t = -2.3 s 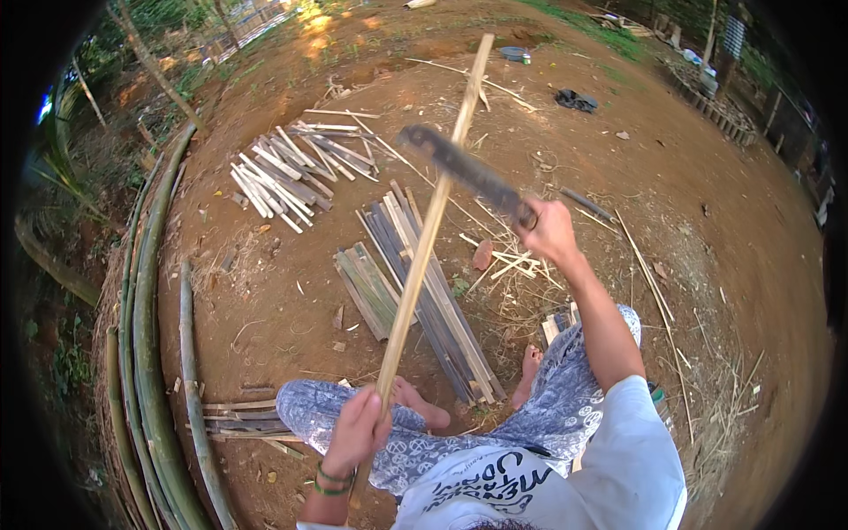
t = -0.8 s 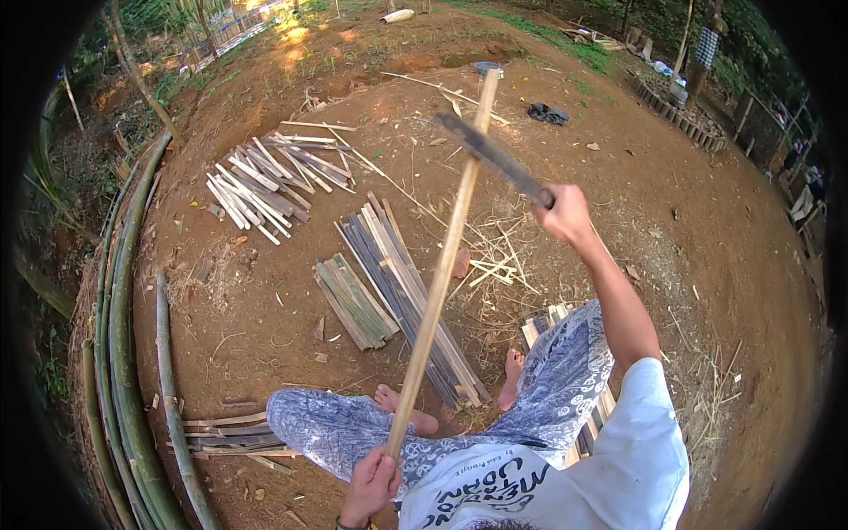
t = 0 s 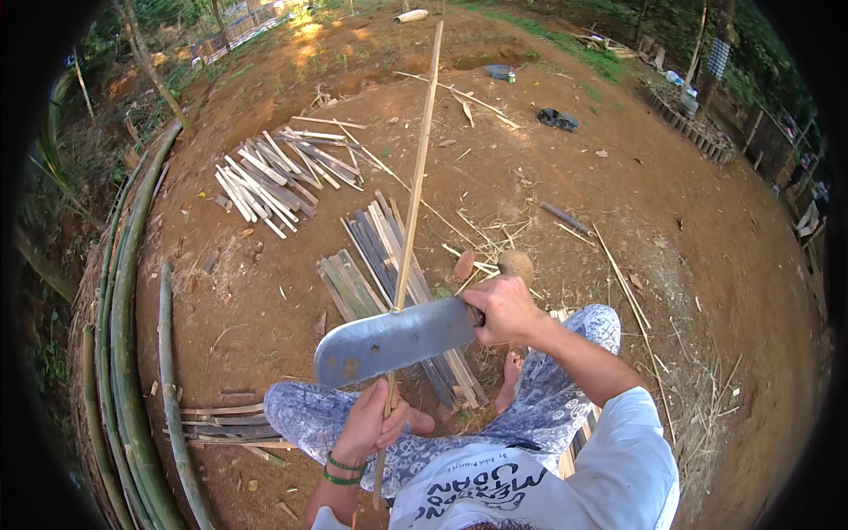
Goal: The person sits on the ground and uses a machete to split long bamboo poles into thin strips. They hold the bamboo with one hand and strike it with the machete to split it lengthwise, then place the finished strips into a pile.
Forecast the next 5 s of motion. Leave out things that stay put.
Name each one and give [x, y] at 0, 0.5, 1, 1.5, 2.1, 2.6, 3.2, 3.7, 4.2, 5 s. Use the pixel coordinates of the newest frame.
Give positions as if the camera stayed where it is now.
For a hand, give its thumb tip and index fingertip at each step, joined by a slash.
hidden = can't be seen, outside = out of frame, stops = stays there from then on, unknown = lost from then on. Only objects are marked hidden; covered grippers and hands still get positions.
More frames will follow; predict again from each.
machete with wooden handle: [424, 329] [413, 326] [412, 346] [439, 263] [471, 195] [417, 298] [467, 216] [488, 202] [554, 145] [478, 177]
long bamboo strip, pale with dark back: [405, 258] [389, 263] [396, 259] [404, 288] [403, 279] [409, 259] [443, 268] [447, 266] [451, 287] [432, 286]
left hand: [380, 377]/[403, 398] [372, 379]/[391, 405] [384, 371]/[399, 392] [381, 401]/[394, 423] [376, 386]/[390, 415] [388, 350]/[402, 386] [391, 407]/[397, 437] [381, 435]/[384, 463] [379, 465]/[385, 483] [421, 328]/[434, 335]
right hand: [479, 325]/[474, 306] [471, 325]/[466, 307] [469, 322]/[464, 316] [491, 267]/[487, 257] [504, 236]/[501, 236] [477, 295]/[469, 283] [517, 255]/[506, 248] [535, 238]/[528, 232] [535, 173]/[527, 184] [460, 228]/[466, 241]

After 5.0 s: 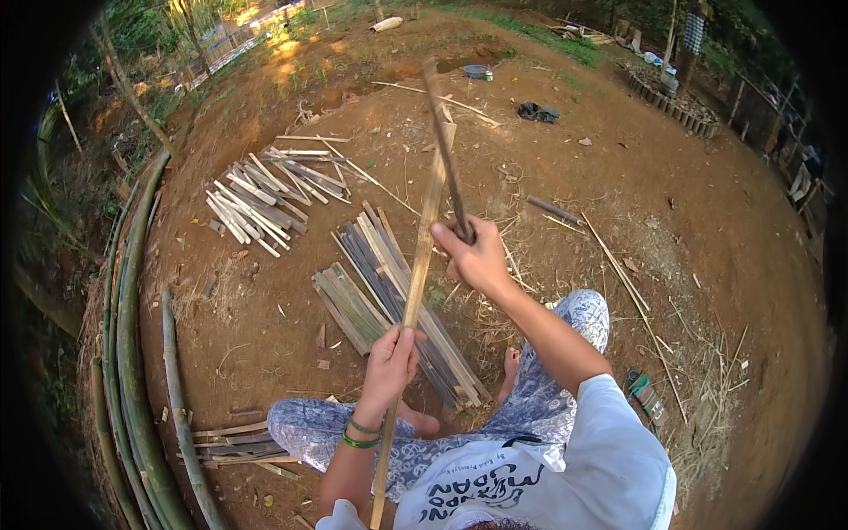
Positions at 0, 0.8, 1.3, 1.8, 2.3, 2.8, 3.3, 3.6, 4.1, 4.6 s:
machete with wooden handle: [450, 179] [488, 146] [389, 308] [469, 239] [423, 254] [437, 226] [427, 228] [472, 203] [466, 207] [421, 230]
long bamboo strip, pale with dark back: [416, 289] [397, 325] [392, 319] [384, 323] [408, 317] [404, 336] [413, 320] [410, 292] [132, 214] [152, 266]
left hand: [408, 331]/[423, 337] [374, 377]/[388, 408] [382, 326]/[397, 353] [367, 332]/[391, 354] [401, 335]/[412, 360] [390, 364]/[401, 394] [406, 322]/[419, 346] [391, 317]/[407, 330] [117, 179]/[142, 172] [31, 263]/[55, 236]
right hand: [437, 230]/[445, 242] [506, 185]/[510, 185] [444, 303]/[441, 292] [459, 259]/[464, 263] [462, 278]/[467, 271] [473, 259]/[471, 251] [425, 278]/[429, 291] [442, 247]/[441, 256] [441, 256]/[442, 264] [414, 285]/[416, 291]

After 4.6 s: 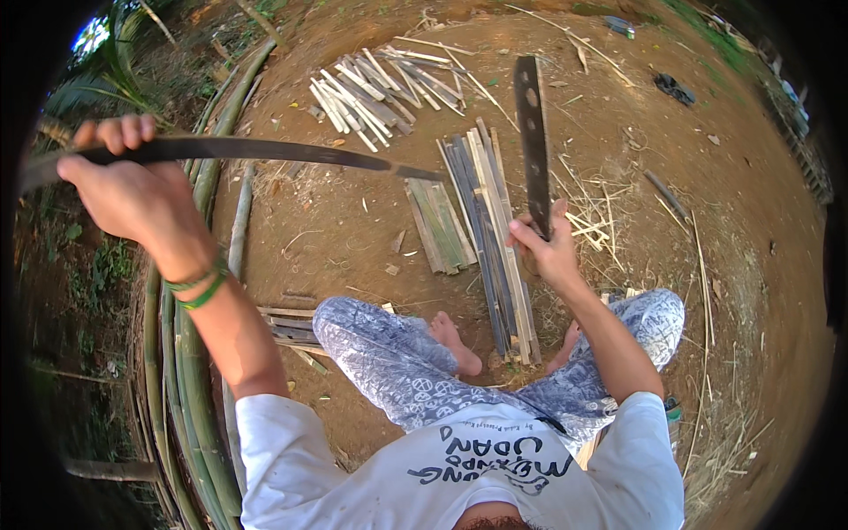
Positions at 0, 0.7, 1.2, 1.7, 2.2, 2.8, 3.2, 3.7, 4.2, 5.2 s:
machete with wooden handle: [537, 166] [629, 185] [619, 154] [513, 219] [609, 143] [517, 211] [514, 221] [580, 153] [478, 257] [457, 283]
long bamboo strip, pale with dark back: [212, 147] [520, 213] [502, 221] [480, 238] [491, 293] [485, 268] [480, 276] [454, 290] [475, 263] [459, 255]
left hand: [68, 159]/[98, 127] [388, 290]/[407, 300] [464, 266]/[464, 248] [461, 280]/[463, 263] [440, 355]/[443, 345] [464, 314]/[468, 306] [456, 328]/[458, 312] [418, 341]/[438, 351] [447, 289]/[453, 327] [442, 282]/[448, 312]
right hand: [512, 222]/[511, 229] [586, 179]/[585, 185] [575, 173]/[566, 184] [550, 230]/[560, 224] [594, 194]/[596, 202] [555, 238]/[560, 231] [562, 246]/[562, 225] [592, 206]/[592, 197] [519, 263]/[529, 256] [501, 282]/[508, 273]

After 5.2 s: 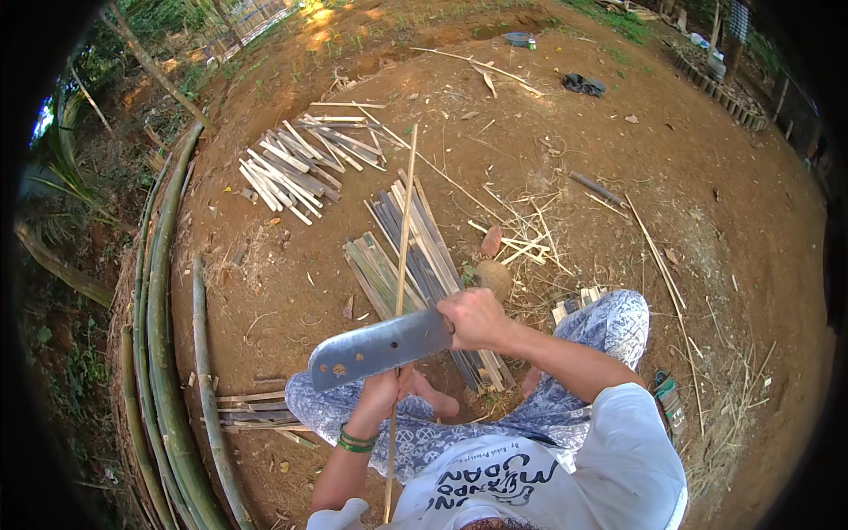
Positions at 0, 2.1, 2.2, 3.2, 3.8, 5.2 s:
machete with wooden handle: [404, 338] [506, 304] stops
long bamboo strip, pale with dark back: [399, 311] [442, 288] [442, 290] hidden hidden hidden
long tan bamboo strip: hidden hidden hidden [288, 399] [328, 374] [465, 273]
left hand: [390, 340]/[404, 367] [359, 256]/[355, 255] [344, 260]/[340, 259] [329, 379]/[328, 397] [383, 373]/[391, 372] [373, 388]/[366, 399]
right hand: [446, 326]/[450, 316] [461, 327]/[468, 328] [460, 326]/[467, 326] [481, 336]/[485, 318] [385, 345]/[386, 341] [497, 355]/[497, 344]

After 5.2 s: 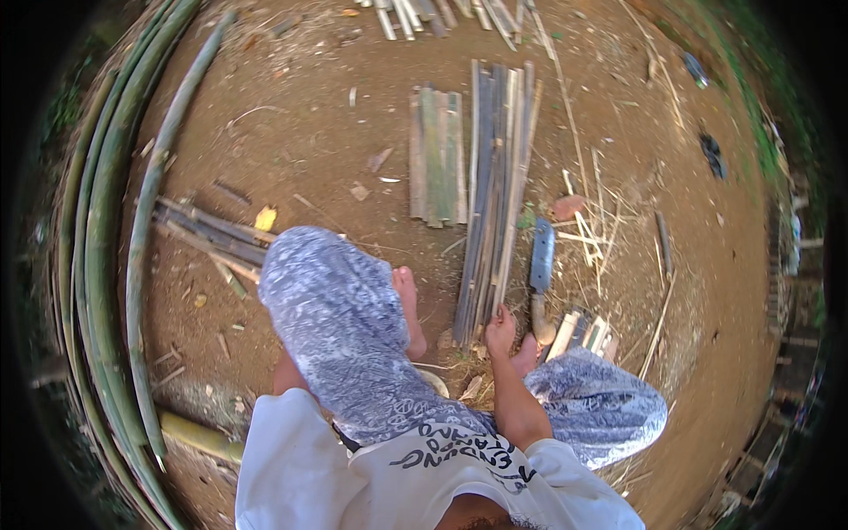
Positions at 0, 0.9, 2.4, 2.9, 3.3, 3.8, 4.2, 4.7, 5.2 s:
short dark bamboo slat: [225, 228] [225, 229] [443, 152] [442, 158] stops
long narrow dark bamboo strip: [207, 237] [207, 237] [207, 237] [237, 227] [234, 223] [311, 208] [410, 150] [510, 208] [507, 219]
left hand: [348, 265]/[330, 269] [267, 231]/[257, 244] [391, 237]/[387, 229] [297, 239]/[279, 254] [317, 233]/[316, 235] [362, 271]/[367, 272] [346, 265]/[342, 268] [396, 267]/[387, 268] [400, 265]/[382, 265]
right hand: [494, 314]/[499, 303] [506, 314]/[517, 304] [438, 202]/[453, 184] [449, 205]/[463, 186] [408, 217]/[411, 207] [420, 236]/[431, 237] [486, 284]/[487, 289] [497, 312]/[496, 317] [494, 321]/[490, 318]

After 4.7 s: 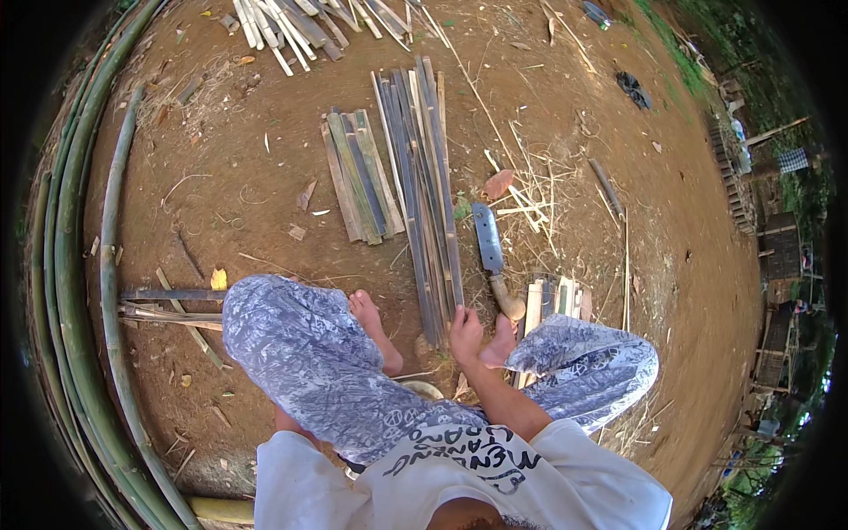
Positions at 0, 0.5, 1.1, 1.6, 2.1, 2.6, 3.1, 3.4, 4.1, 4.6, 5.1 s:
long wide dark bamboo strip: [205, 294] [205, 294] [205, 294] [205, 294] [212, 296] [278, 237] [424, 191] [440, 201] [445, 177] [502, 241] [479, 219]
left hand: [355, 290]/[349, 294] [357, 288]/[342, 292] [288, 300]/[273, 310] [240, 308]/[230, 331] [255, 279]/[246, 294] [351, 262]/[351, 263] [330, 250]/[330, 249] [275, 274]/[272, 279] [172, 226]/[171, 219] [229, 229]/[219, 198] [294, 307]/[292, 317]
right hand: [460, 306]/[461, 311] [462, 315]/[457, 313] [461, 310]/[464, 301] [466, 309]/[471, 297] [471, 309]/[480, 296] [397, 270]/[398, 257] [434, 287]/[437, 289] [448, 293]/[448, 295] [458, 271]/[462, 262] [502, 216]/[504, 195] [481, 291]/[500, 279]

